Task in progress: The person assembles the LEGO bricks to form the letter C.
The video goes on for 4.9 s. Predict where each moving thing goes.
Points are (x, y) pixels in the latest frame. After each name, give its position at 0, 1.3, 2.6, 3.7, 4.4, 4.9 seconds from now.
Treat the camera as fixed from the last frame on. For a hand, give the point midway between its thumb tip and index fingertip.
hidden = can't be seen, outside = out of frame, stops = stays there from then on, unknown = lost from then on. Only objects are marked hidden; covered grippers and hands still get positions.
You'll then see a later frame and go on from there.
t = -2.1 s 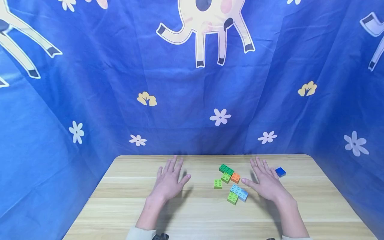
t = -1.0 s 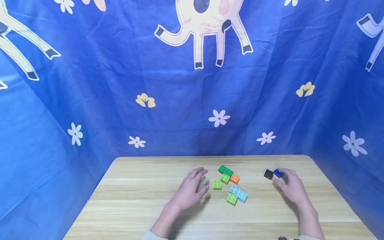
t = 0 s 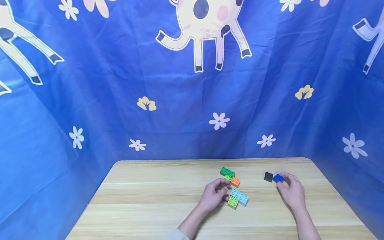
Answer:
dark blue square brick: (278, 178) (279, 178) (259, 180) (247, 191) (246, 192) (245, 192)
left hand: (220, 187) (222, 195) stops
right hand: (271, 179) (270, 178) (250, 180) (237, 191) (236, 195) (235, 195)

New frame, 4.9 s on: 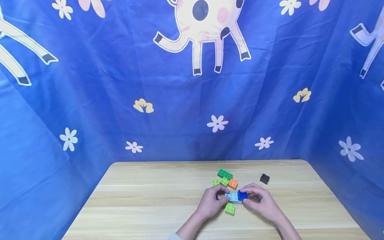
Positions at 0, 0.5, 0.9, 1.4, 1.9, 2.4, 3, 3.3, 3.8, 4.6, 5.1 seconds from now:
left hand: (220, 196) (220, 196) (221, 197) (221, 197) (220, 197) (221, 197) (220, 197) (217, 193) (204, 181) (206, 184) (208, 182)

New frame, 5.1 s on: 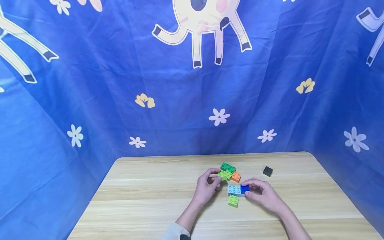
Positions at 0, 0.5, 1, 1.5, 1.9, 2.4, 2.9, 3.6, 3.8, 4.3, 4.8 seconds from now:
lime green square brick: (222, 176) (229, 185) stops
left hand: (211, 175) (218, 185) (219, 187) stops
right hand: (235, 190) (234, 190) (234, 190) (234, 190) (234, 190) (235, 190) (235, 190) (235, 191) (235, 191) (236, 185) (261, 172)

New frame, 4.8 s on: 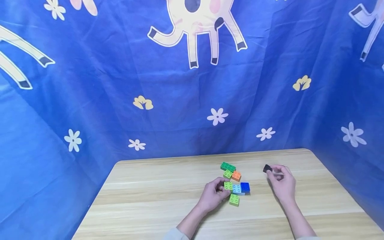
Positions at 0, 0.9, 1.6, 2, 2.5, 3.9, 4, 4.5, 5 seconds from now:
black square brick: (268, 169) (267, 172) (264, 171) (260, 172) (242, 173) (229, 183) stops
right hand: (260, 171) (257, 172) (255, 171) (250, 171) (233, 173) (219, 185) stops

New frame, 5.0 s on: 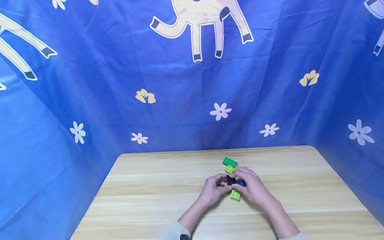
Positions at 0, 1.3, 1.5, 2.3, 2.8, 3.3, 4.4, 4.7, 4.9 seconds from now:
orange square brick: (236, 168) (236, 168) (236, 168) (239, 171) (242, 168) (237, 163) (227, 172) stops
right hand: (221, 183) (235, 171) (238, 170) (231, 170) (233, 168) (228, 165) (217, 175) stops

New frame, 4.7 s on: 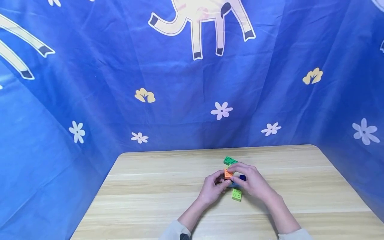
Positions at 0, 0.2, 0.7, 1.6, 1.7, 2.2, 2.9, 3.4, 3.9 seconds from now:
dark blue square brick: (242, 177) (242, 178) (243, 178) (242, 184) (241, 184) (237, 186) (238, 185) stops
orange square brick: (228, 174) (228, 174) (228, 175) (226, 177) (225, 178) (221, 180) stops
left hand: (222, 177) (221, 177) (221, 178) (218, 181) (217, 182) (214, 184) stops
right hand: (219, 176) (219, 176) (218, 177) (231, 166) (231, 166) (225, 169) (225, 172) (227, 172) (220, 169)

